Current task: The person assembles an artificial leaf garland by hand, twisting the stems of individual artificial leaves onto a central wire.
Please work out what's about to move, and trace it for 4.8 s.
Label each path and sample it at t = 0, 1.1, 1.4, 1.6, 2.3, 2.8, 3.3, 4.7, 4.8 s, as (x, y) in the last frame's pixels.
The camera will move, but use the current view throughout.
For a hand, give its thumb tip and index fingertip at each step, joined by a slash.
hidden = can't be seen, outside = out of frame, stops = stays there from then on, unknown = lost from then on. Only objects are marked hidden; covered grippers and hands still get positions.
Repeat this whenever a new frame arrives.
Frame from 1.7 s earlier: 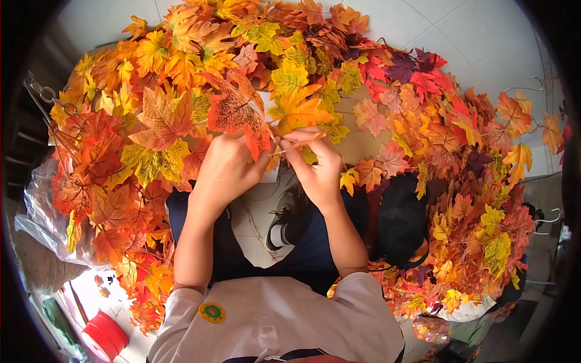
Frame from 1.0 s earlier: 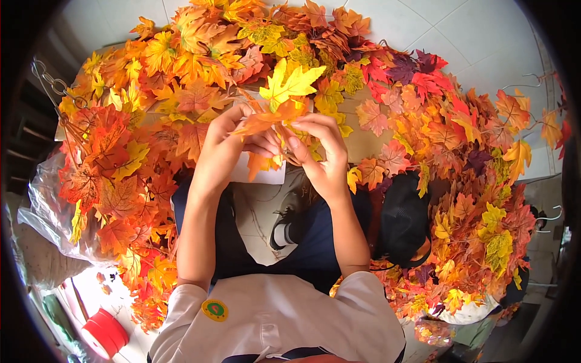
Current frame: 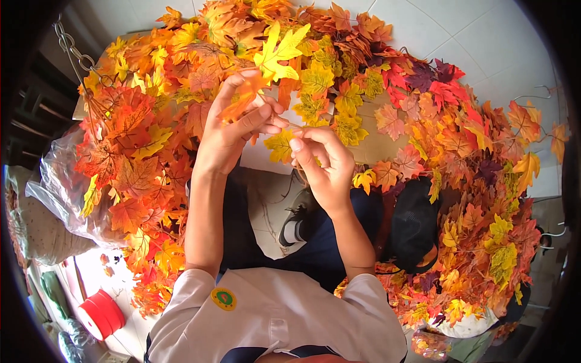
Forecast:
artificial leaf garland on brown wire: (265, 89) (237, 84) (240, 86) (239, 90) (245, 98) (220, 121) (297, 246) (234, 208) (234, 206)
left hand: (263, 103)/(261, 80) (240, 95)/(226, 72) (236, 96)/(234, 68) (235, 95)/(237, 68) (254, 123)/(242, 69) (240, 158)/(211, 99) (334, 285)/(296, 194) (250, 238)/(251, 235) (251, 241)/(251, 237)
right hand: (295, 145)/(299, 137) (283, 151)/(272, 136) (282, 150)/(277, 140) (282, 154)/(277, 142) (285, 150)/(284, 137) (264, 178)/(263, 166) (338, 266)/(349, 264) (267, 160)/(273, 155) (270, 141)/(276, 137)

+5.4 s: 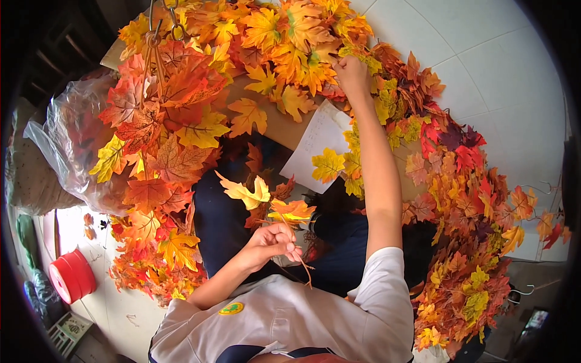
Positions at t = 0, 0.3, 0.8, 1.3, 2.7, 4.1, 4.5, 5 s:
artificial leaf garland on brown wire: (275, 207) (277, 206) (285, 205) (290, 201) (296, 207) (282, 190) (279, 196) (277, 182)
speckled orange-red leaf sprig: (334, 87) (334, 87) (366, 81) (361, 92) (353, 236) (310, 214) (306, 220) (298, 186)
left hand: (291, 245)/(290, 241) (293, 245)/(292, 240) (302, 243)/(302, 239) (304, 238)/(305, 233) (314, 238)/(315, 233) (300, 233)/(299, 223) (300, 243)/(304, 231) (293, 209)/(298, 205)
right hand: (336, 63)/(343, 67) (346, 65)/(350, 70) (372, 59)/(375, 59) (373, 61)/(378, 59) (329, 243)/(329, 237) (309, 237)/(308, 234) (308, 244)/(303, 239) (362, 197)/(357, 195)

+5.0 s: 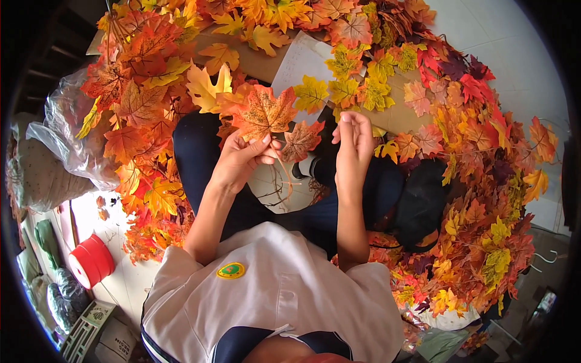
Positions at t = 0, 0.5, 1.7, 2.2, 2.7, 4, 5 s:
artificial leaf garland on brown wire: (245, 111) (242, 114) (267, 129) (273, 136) (288, 133) (271, 115) (267, 124)
speckled orange-red leaf sprig: (271, 114) (252, 114) (277, 130) (289, 146) (304, 155) (267, 114) (258, 122)
dark purple maple leaf: (478, 69) (478, 69) (478, 69) (478, 69) (477, 66) (371, 145) (338, 139)
left hand: (265, 137)/(273, 134) (271, 133)/(273, 120) (275, 148)/(284, 153) (280, 156)/(284, 160) (296, 160)/(298, 161) (309, 137)/(312, 145) (301, 151)/(306, 153)
right hand: (343, 117)/(338, 116) (285, 152)/(284, 148) (290, 154)/(291, 146) (425, 57)/(426, 56) (471, 72)/(475, 70) (328, 148)/(326, 142) (315, 157)/(315, 147)

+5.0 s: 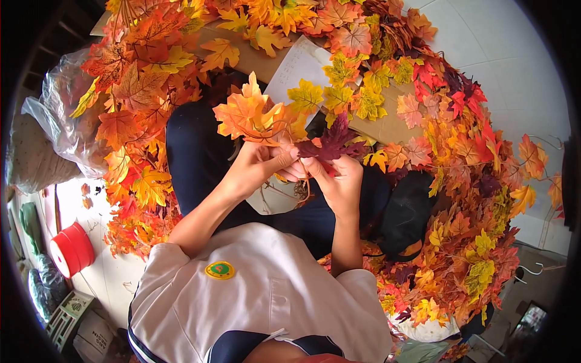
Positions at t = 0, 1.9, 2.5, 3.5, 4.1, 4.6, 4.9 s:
artificial leaf garland on brown wire: (263, 123) (253, 129) (245, 112) (256, 120) (248, 103) (250, 104) (259, 102)
speckled orange-red leaf sprig: (254, 120) (242, 118) (240, 100) (260, 111) (249, 92) (253, 92) (263, 90)
dark purple maple leaf: (332, 143) (295, 134) (287, 153) (293, 154) (264, 130) (266, 129) (306, 127)
speckled yellow-green leaf sprig: (306, 97) (306, 97) (306, 97) (306, 97) (306, 97) (340, 111) (332, 172)
left hand: (294, 152)/(299, 155) (276, 163)/(275, 146) (261, 163)/(263, 143) (276, 158)/(282, 153) (261, 136)/(262, 137) (263, 136)/(267, 138) (278, 128)/(281, 134)
right hand: (307, 159)/(308, 150) (295, 168)/(288, 181) (288, 166)/(277, 168) (291, 169)/(286, 172) (330, 114)/(337, 104) (352, 112)/(356, 97) (309, 161)/(313, 154)

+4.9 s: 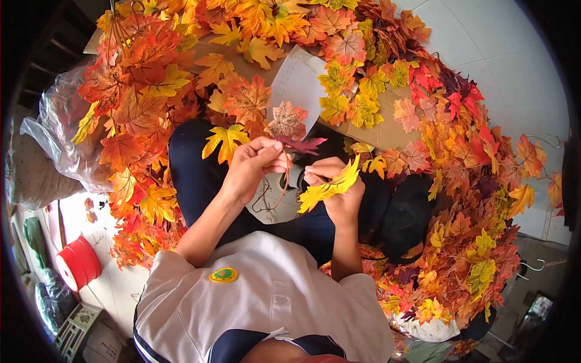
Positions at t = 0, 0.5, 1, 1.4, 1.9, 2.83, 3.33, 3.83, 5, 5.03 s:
artificial leaf garland on brown wire: (256, 118) (268, 129) (270, 135) (283, 141) (276, 132) (277, 128) (281, 128) (278, 126) (284, 125) (284, 124)
speckled orange-red leaf sprig: (259, 106) (273, 120) (274, 126) (287, 135) (278, 130) (281, 125) (285, 125) (284, 124) (290, 124) (289, 123)
dark purple maple leaf: (302, 144) (332, 159) (338, 166) (344, 172) (341, 169) (326, 167) (333, 168) (333, 162) (337, 157) (337, 158)
speckled yellow-green leaf sprig: (330, 186) (352, 180) (355, 177) (359, 184) (352, 179) (335, 176) (339, 175) (337, 172) (344, 165) (345, 167)
left hand: (276, 143)/(279, 149) (310, 161)/(308, 167) (313, 168)/(315, 171) (318, 174)/(318, 179) (315, 172)/(315, 176) (313, 170)/(313, 173) (319, 171)/(320, 174) (315, 164)/(318, 169) (317, 158)/(321, 165) (317, 159)/(321, 165)
right hand: (308, 175)/(311, 168) (322, 173)/(324, 164) (327, 178)/(327, 170) (332, 184)/(331, 177) (327, 181)/(327, 171) (323, 178)/(325, 171) (326, 175)/(328, 170) (323, 175)/(327, 166) (326, 171)/(328, 165) (326, 171)/(328, 166)

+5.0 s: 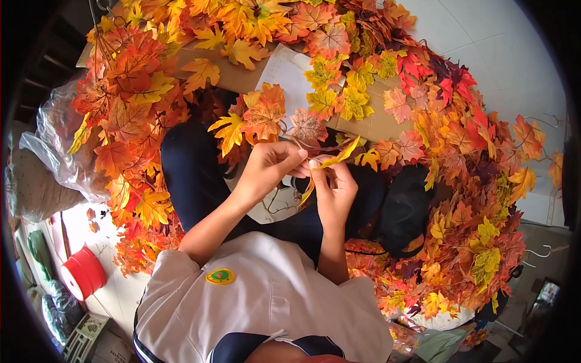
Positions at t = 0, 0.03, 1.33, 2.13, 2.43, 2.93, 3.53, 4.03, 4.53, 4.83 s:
artificial leaf garland on brown wire: (270, 123) (269, 122) (273, 129) (263, 144) (258, 161) (255, 173) (242, 134) (234, 135) (240, 139) (245, 140)
dark purple maple leaf: (325, 151) (325, 152) (326, 121) (280, 124) (278, 146) (258, 153) (248, 120) (239, 122) stops
speckled yellow-green leaf sprig: (332, 159) (333, 160) (302, 147) (261, 134) (261, 149) (273, 167) (234, 111) (216, 116) (220, 120) (257, 110)
left hand: (304, 154)/(310, 161) (304, 154)/(309, 160) (294, 166)/(296, 146) (274, 168)/(280, 172) (272, 189)/(278, 193) (279, 210)/(289, 213) (258, 151)/(272, 151) (245, 148)/(260, 143) (254, 153)/(267, 155) (271, 160)/(277, 166)
right hand: (315, 166)/(317, 160) (315, 166)/(317, 161) (335, 157)/(351, 147) (296, 197)/(293, 193) (293, 211)/(284, 214) (298, 224)/(287, 233) (295, 180)/(298, 173) (286, 173)/(287, 165) (290, 182)/(293, 172) (292, 181)/(292, 181)

